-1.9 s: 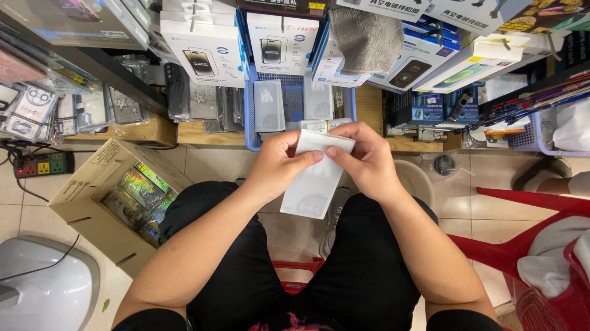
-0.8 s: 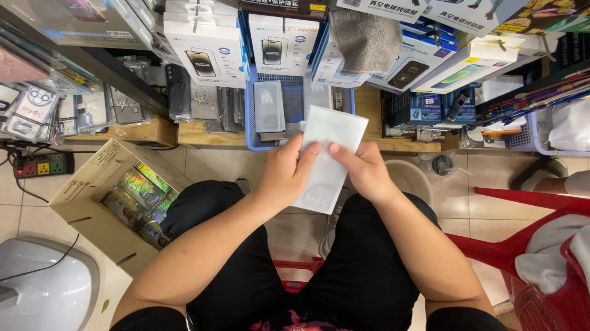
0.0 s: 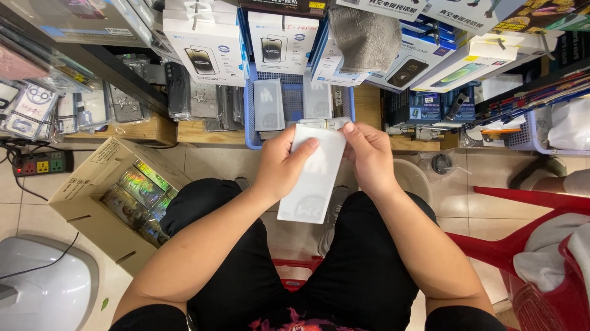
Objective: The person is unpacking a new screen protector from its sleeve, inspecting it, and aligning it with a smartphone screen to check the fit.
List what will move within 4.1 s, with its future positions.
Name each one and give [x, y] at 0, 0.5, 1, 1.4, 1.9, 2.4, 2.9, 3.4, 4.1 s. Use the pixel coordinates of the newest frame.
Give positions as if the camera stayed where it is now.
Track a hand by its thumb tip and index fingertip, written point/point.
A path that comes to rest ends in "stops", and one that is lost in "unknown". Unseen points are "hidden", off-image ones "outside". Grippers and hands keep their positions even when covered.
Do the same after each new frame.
white sleeve with screen protector: [312, 175] [283, 143] [271, 132] [281, 118] [260, 98] [265, 97] stops
white paper sleeve: [317, 99] [317, 99] [317, 99] [317, 99] [317, 99] [317, 99] [317, 99] [313, 99] [293, 125]
left hand: [319, 135]/[310, 147] [246, 88]/[256, 109] [226, 81]/[240, 92] [238, 82]/[243, 83] [347, 201]/[344, 193] [356, 200]/[355, 187] [376, 188]/[381, 163] [370, 226]/[401, 203] [407, 254]/[441, 261]
right hand: [346, 123]/[337, 143] [287, 167]/[288, 182] [293, 167]/[293, 183] [303, 142]/[301, 144] [270, 123]/[272, 126] [278, 112]/[280, 109] [310, 105]/[333, 90] [321, 98]/[325, 102] [303, 126]/[304, 127]

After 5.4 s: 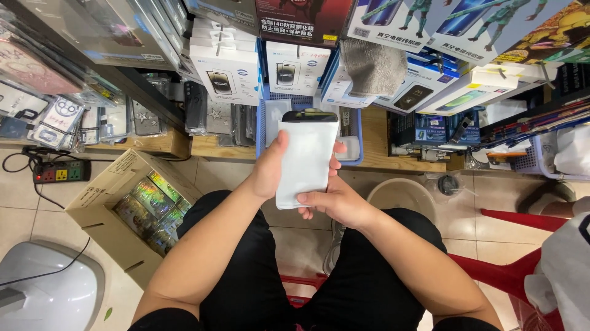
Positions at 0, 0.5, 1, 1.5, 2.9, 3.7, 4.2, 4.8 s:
white paper sleeve: [306, 164] [298, 164] [337, 212] [338, 216] [314, 244] [300, 225] [300, 225] [304, 233]
black glass screen protector with gorilla print: [310, 117] [302, 105] [360, 158] [364, 159] [328, 189] [306, 172] [305, 168] [313, 182]
left hand: [276, 127]/[342, 138] [303, 142]/[317, 127] [345, 191]/[371, 181] [344, 195]/[371, 186] [313, 144]/[357, 165] [285, 127]/[330, 134] [282, 127]/[327, 125] [294, 138]/[337, 146]
right hand: [298, 197]/[295, 200] [327, 166]/[318, 164] [388, 165]/[344, 131] [397, 148]/[352, 122] [360, 128]/[322, 135] [368, 154]/[362, 164] [360, 266]/[378, 236] [381, 183]/[381, 172]

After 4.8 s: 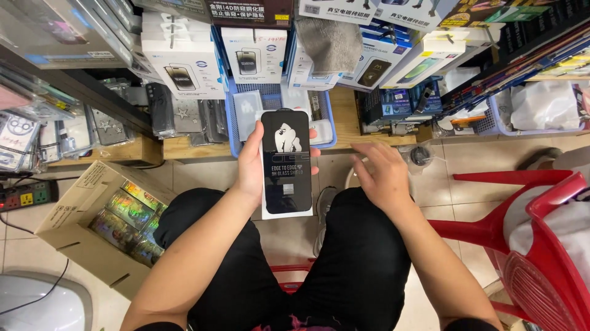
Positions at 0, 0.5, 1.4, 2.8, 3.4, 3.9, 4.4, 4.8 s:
white paper sleeve: [286, 214] [270, 202] [255, 196] [259, 203] [266, 211] [267, 197] [271, 211] [271, 221]
black glass screen protector with gorilla print: [287, 162] [286, 155] [277, 153] [283, 156] [284, 159] [265, 143] [279, 158] [296, 171]
left hand: [261, 120]/[305, 124] [268, 115]/[286, 107] [248, 111]/[293, 108] [262, 113]/[302, 118] [258, 117]/[299, 126] [226, 96]/[282, 100] [250, 113]/[292, 112] [284, 138]/[312, 140]
right hand: [353, 156]/[351, 146] [298, 145]/[285, 102] [300, 184]/[272, 152] [309, 149]/[293, 98] [298, 172]/[271, 134] [284, 220]/[254, 176] [284, 198]/[258, 165] [303, 170]/[281, 125]

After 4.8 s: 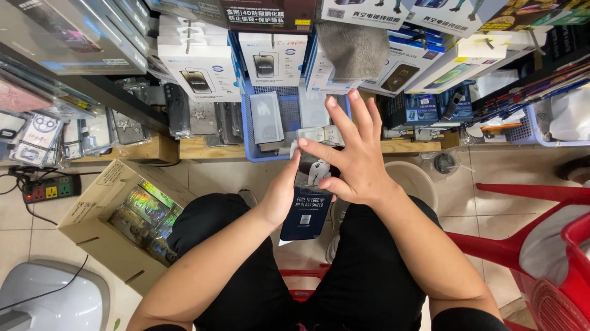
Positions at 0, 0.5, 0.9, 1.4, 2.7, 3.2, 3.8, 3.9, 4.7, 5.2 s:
white paper sleeve: [282, 241] [283, 235] [284, 236] [289, 232] [285, 195] [267, 186] [279, 191] [277, 190] [276, 190] [269, 175]
black glass screen protector with gorilla print: [311, 190] [303, 181] [303, 182] [299, 174] [261, 141] [255, 136] [254, 141] [248, 141] [269, 147] [277, 151]
left hand: [299, 153]/[329, 155] [278, 139]/[323, 147] [284, 140]/[312, 131] [269, 132]/[312, 132] [221, 112]/[273, 105] [203, 109]/[229, 82] [199, 114]/[233, 90] [195, 119]/[229, 92] [224, 116]/[247, 100] [264, 123]/[270, 102]
right hand: [319, 192]/[296, 142] [327, 165]/[322, 108] [311, 182]/[299, 128] [317, 169]/[316, 113] [289, 204]/[288, 149] [286, 238]/[270, 194] [299, 223]/[282, 182] [307, 217]/[290, 172] [302, 242]/[283, 194] [307, 243]/[281, 202]

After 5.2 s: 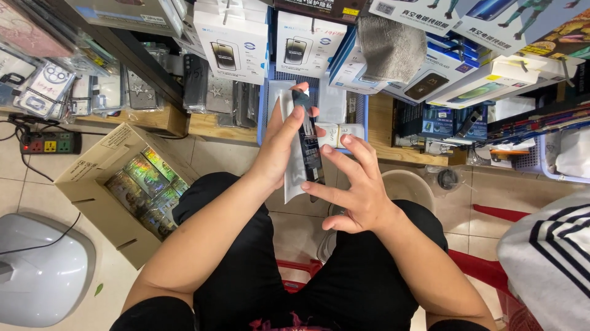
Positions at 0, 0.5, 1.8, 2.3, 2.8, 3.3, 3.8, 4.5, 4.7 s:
white paper sleeve: [292, 161] [322, 165] [310, 152] [311, 152] [310, 151] [314, 153] [325, 157] [329, 152] [334, 154]
black glass screen protector with gorilla print: [307, 138] [341, 162] [380, 155] [384, 155] [383, 151] [388, 151] [384, 154] [381, 160] [385, 159]
left hand: [300, 107]/[304, 88] [356, 182]/[352, 116] [318, 133]/[322, 97] [316, 130]/[323, 100] [314, 127]/[322, 99] [317, 123]/[333, 102] [331, 137]/[331, 135] [332, 151]/[335, 149] [331, 154]/[339, 143]
right hand: [325, 234]/[303, 189] [360, 194]/[344, 142] [430, 136]/[390, 135] [438, 132]/[395, 136] [434, 126]/[388, 130] [438, 120]/[389, 130] [432, 134]/[388, 138] [419, 158]/[401, 108] [430, 150]/[404, 103]

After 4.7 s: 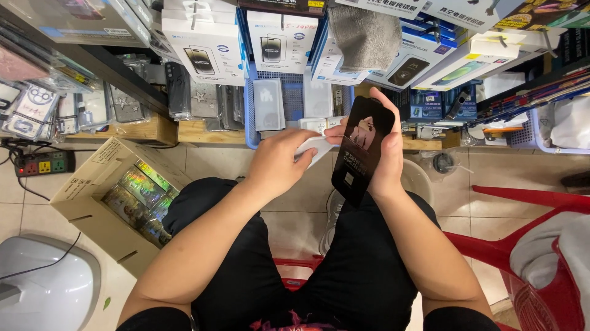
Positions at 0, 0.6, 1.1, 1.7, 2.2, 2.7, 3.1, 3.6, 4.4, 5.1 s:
white paper sleeve: [314, 150] [300, 173] [302, 171] [307, 161] [302, 154] [317, 149] [303, 165] [310, 170] [303, 150] [298, 135]
black glass screen protector with gorilla print: [362, 151] [381, 125] [369, 124] [365, 123] [357, 127] [355, 126] [313, 122] hidden hidden hidden
left hand: [312, 150]/[318, 139] [311, 145]/[318, 138] [312, 143]/[316, 139] [313, 143]/[321, 139] [314, 146]/[322, 142] [322, 148]/[334, 136] [293, 133]/[305, 133] [308, 128]/[319, 118] [293, 120]/[293, 122] [277, 112]/[281, 125]
right hand: [403, 138]/[377, 91] [441, 107]/[414, 87] [427, 108]/[408, 95] [426, 106]/[412, 97] [412, 105]/[412, 98] [357, 119]/[386, 101] [313, 148]/[322, 115] [317, 148]/[324, 127] [302, 163]/[305, 156] [286, 177]/[288, 189]

